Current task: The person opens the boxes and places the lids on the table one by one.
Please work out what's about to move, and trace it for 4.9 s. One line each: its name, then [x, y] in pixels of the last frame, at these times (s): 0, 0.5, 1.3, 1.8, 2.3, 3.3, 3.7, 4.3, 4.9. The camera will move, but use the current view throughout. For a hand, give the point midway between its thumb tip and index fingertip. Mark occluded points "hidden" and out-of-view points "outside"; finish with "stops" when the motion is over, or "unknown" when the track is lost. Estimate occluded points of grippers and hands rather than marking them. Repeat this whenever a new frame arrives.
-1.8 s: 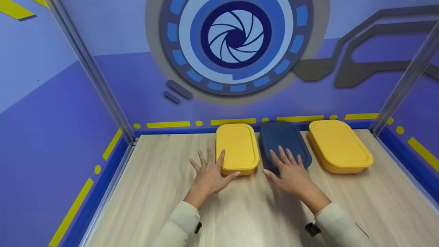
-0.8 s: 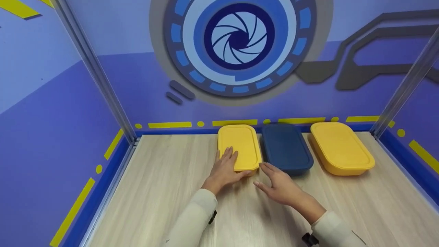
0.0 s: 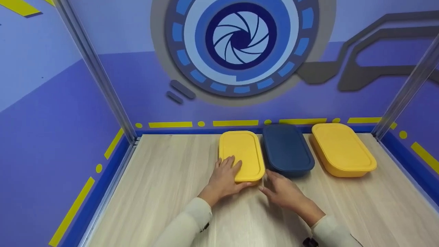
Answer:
yellow plastic lid: [241, 155] [242, 164] [243, 169] stops
yellow plastic box base: [242, 164] [243, 171] [243, 175] stops
left hand: [248, 174] [249, 184] [252, 189] stops
right hand: [265, 180] [261, 183] [261, 190] stops

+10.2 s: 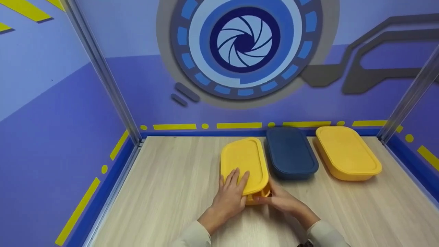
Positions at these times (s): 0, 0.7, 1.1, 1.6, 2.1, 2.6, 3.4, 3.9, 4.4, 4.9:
yellow plastic lid: [244, 165] [235, 158] [224, 155] [210, 156] [205, 161] [201, 161] [193, 168] [191, 171] stops
left hand: [250, 185] [241, 177] [224, 169] [210, 166] [200, 165] [193, 166] [186, 178] [184, 184] stops

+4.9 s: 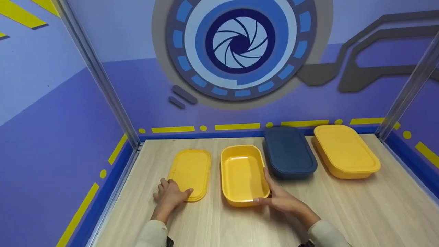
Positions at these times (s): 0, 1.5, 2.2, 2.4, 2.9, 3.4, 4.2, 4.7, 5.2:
yellow plastic lid: [189, 174] [189, 175] [178, 172] [171, 168] [160, 161] [157, 161] [155, 162] stops
left hand: [185, 189] [177, 202] [163, 199] [157, 197] [144, 189] [143, 186] [143, 189] [161, 193] [216, 198]

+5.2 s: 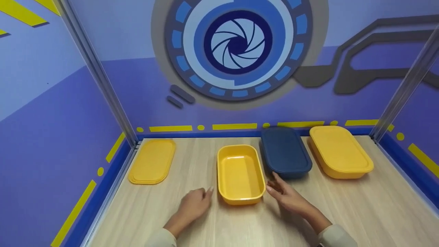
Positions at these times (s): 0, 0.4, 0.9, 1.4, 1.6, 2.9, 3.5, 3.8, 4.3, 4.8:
yellow plastic box base: [241, 174] [241, 174] [239, 174] [228, 175] [219, 173] [185, 159] stops
left hand: [212, 196] [222, 193] [219, 192] [206, 189] [198, 186] [168, 175] [175, 178] [198, 182] [220, 192] [223, 197]
right hand: [272, 182] [281, 183] [281, 185] [286, 188] [284, 190] [290, 188] [296, 183] [297, 181] [298, 181] [301, 176]

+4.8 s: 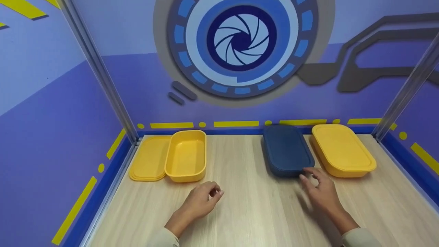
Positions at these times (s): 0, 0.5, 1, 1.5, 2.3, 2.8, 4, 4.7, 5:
dark blue lidded box: [288, 150] [288, 150] [287, 150] [285, 153] [276, 176] stops
left hand: [225, 195] [229, 195] [230, 195] [232, 196] [238, 201] [246, 204] [275, 192] [286, 195] [289, 193]
right hand: [303, 174] [301, 165] [295, 164] [292, 169] [285, 194] [285, 195] [295, 194] stops

